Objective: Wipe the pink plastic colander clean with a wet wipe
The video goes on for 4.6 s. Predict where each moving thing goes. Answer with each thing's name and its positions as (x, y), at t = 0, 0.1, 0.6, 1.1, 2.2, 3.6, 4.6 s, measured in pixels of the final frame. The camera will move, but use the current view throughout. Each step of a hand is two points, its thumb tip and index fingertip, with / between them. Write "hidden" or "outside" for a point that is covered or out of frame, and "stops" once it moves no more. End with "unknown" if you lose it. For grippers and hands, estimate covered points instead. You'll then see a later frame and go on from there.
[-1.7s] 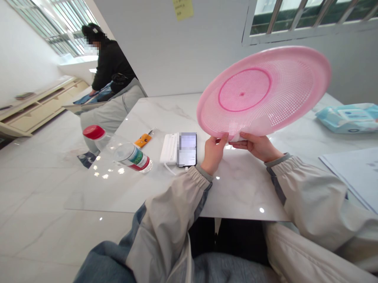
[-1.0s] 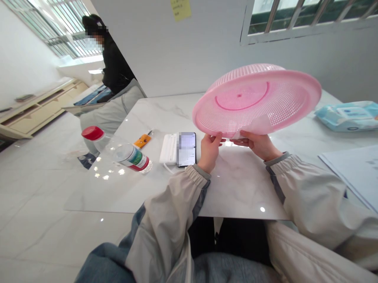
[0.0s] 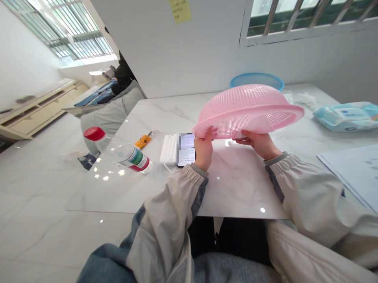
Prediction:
pink plastic colander: (248, 110) (248, 108) (244, 97) (243, 96) (245, 97) (251, 96) (249, 91)
left hand: (213, 126)/(214, 127) (215, 126)/(216, 128) (223, 132)/(224, 129) (224, 134)/(225, 129) (223, 133)/(223, 128) (231, 135)/(233, 130) (233, 136)/(233, 135)
right hand: (239, 130)/(240, 127) (238, 131)/(239, 130) (234, 136)/(233, 138) (234, 135)/(233, 137) (235, 133)/(233, 139) (233, 139)/(230, 140) (234, 136)/(230, 136)

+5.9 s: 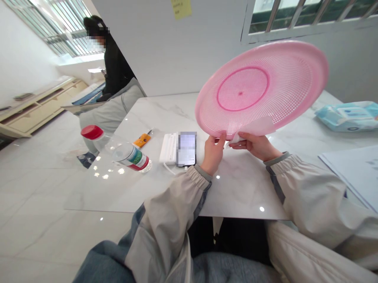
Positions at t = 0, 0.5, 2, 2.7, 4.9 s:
pink plastic colander: (257, 89) (260, 84) (235, 113) stops
white wet wipe: (256, 127) (258, 126) (244, 131) (239, 131) (248, 126)
left hand: (226, 132)/(227, 134) (233, 136)/(232, 142) (235, 137)/(234, 136) (224, 137)/(229, 129) (244, 159)/(259, 145)
right hand: (236, 133)/(232, 136) (237, 131)/(236, 133) (232, 143)/(228, 145) (231, 143)/(230, 150) unknown

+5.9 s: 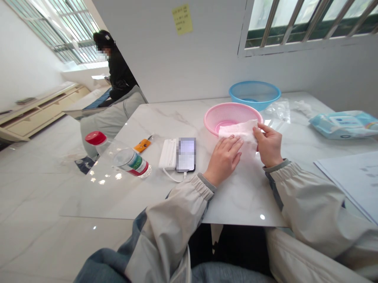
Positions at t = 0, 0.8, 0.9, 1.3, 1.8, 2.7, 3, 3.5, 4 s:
pink plastic colander: (233, 121) (235, 121) (235, 121) (235, 122) (230, 121) (226, 122) (229, 112) (244, 103) (230, 102)
white wet wipe: (241, 134) (242, 140) (244, 146) (244, 148) (237, 147) (234, 144) (233, 139) (235, 133) (228, 138)
left hand: (240, 153)/(245, 142) (234, 152)/(241, 141) (233, 152)/(241, 141) (234, 153)/(241, 143) (232, 154)/(237, 148) (232, 154)/(237, 145) (235, 153)/(240, 143) (239, 148)/(239, 151) (234, 140)/(235, 151)
right hand: (253, 128)/(252, 124) (262, 124)/(256, 127) (263, 124)/(257, 128) (267, 128)/(267, 125) (258, 130)/(261, 129) (242, 139)/(240, 143) (243, 137)/(241, 138) (251, 132)/(251, 134) (242, 132)/(241, 135)

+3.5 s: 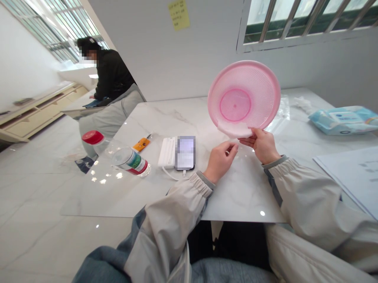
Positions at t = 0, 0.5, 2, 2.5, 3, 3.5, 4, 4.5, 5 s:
pink plastic colander: (242, 99) (228, 99) (243, 104) (243, 109) (241, 109) (242, 108) (235, 106) (220, 97) (220, 95)
white wet wipe: (234, 130) (227, 135) (227, 141) (227, 142) (225, 142) (226, 142) (224, 141) (219, 137) (219, 135)
left hand: (238, 145)/(238, 149) (233, 137)/(234, 149) (221, 137)/(218, 131) (217, 134)/(213, 131) (214, 136)/(212, 131) (215, 136)/(210, 131) (211, 137)/(207, 129) (204, 133)/(200, 126) (203, 132)/(203, 126)
right hand: (250, 129)/(250, 131) (241, 129)/(240, 132) (263, 117)/(256, 116) (261, 120)/(258, 118) (258, 121)/(253, 119) (256, 123)/(250, 119) (250, 124)/(245, 121) (228, 144)/(222, 148) (228, 150)/(219, 148)

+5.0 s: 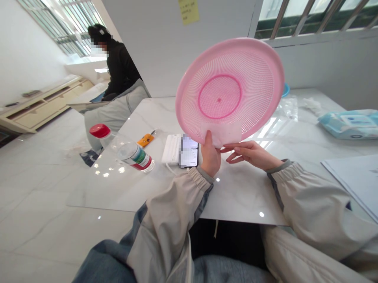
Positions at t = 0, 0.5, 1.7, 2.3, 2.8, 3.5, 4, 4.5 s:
pink plastic colander: (228, 93) (239, 91) (263, 96) (252, 96) (247, 97) (237, 98) (250, 94) (251, 94)
white wet wipe: (225, 134) (230, 134) (237, 134) (235, 135) (234, 137) (232, 136) (236, 135) (237, 134)
left hand: (208, 130)/(208, 124) (225, 131)/(229, 130) (238, 138)/(237, 132) (234, 141)/(232, 132) (232, 141)/(231, 134) (229, 141)/(231, 136) (233, 141)/(229, 131) (233, 135)/(232, 131)
right hand: (234, 149)/(225, 147) (235, 143)/(227, 132) (241, 136)/(241, 128) (237, 140)/(238, 139) (235, 143)/(235, 141) (235, 144)/(231, 141) (236, 142)/(233, 139) (238, 140)/(236, 141)

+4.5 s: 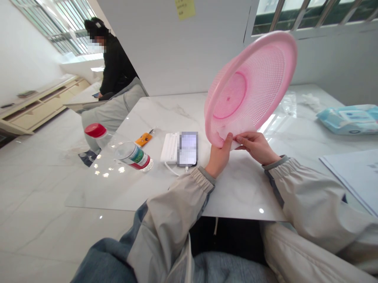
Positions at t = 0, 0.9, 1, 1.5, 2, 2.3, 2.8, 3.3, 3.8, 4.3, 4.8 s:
pink plastic colander: (249, 90) (238, 101) (241, 100) (248, 94) (248, 97) (248, 99) (247, 99) (240, 97) (244, 95) (249, 103) (247, 109)
white wet wipe: (236, 131) (239, 133) (239, 133) (241, 130) (251, 125) (253, 127) (251, 127) (243, 129) (252, 125) (265, 115) (264, 117)
left hand: (231, 132)/(230, 128) (221, 131)/(212, 121) (220, 131)/(213, 121) (229, 133)/(224, 124) (217, 130)/(214, 119) (221, 132)/(218, 122) (221, 132)/(217, 123) (226, 132)/(225, 125) (215, 124)/(211, 117) (212, 123)/(211, 119) (215, 128)/(213, 122)
right hand: (236, 137)/(234, 138) (239, 133)/(239, 133) (238, 134)/(237, 133) (240, 130)/(239, 133) (251, 124)/(249, 130) (255, 122)/(251, 130) (253, 124)/(247, 129) (245, 128)/(241, 132) (253, 125)/(248, 132) (259, 121)/(254, 125) (260, 120)/(254, 125)

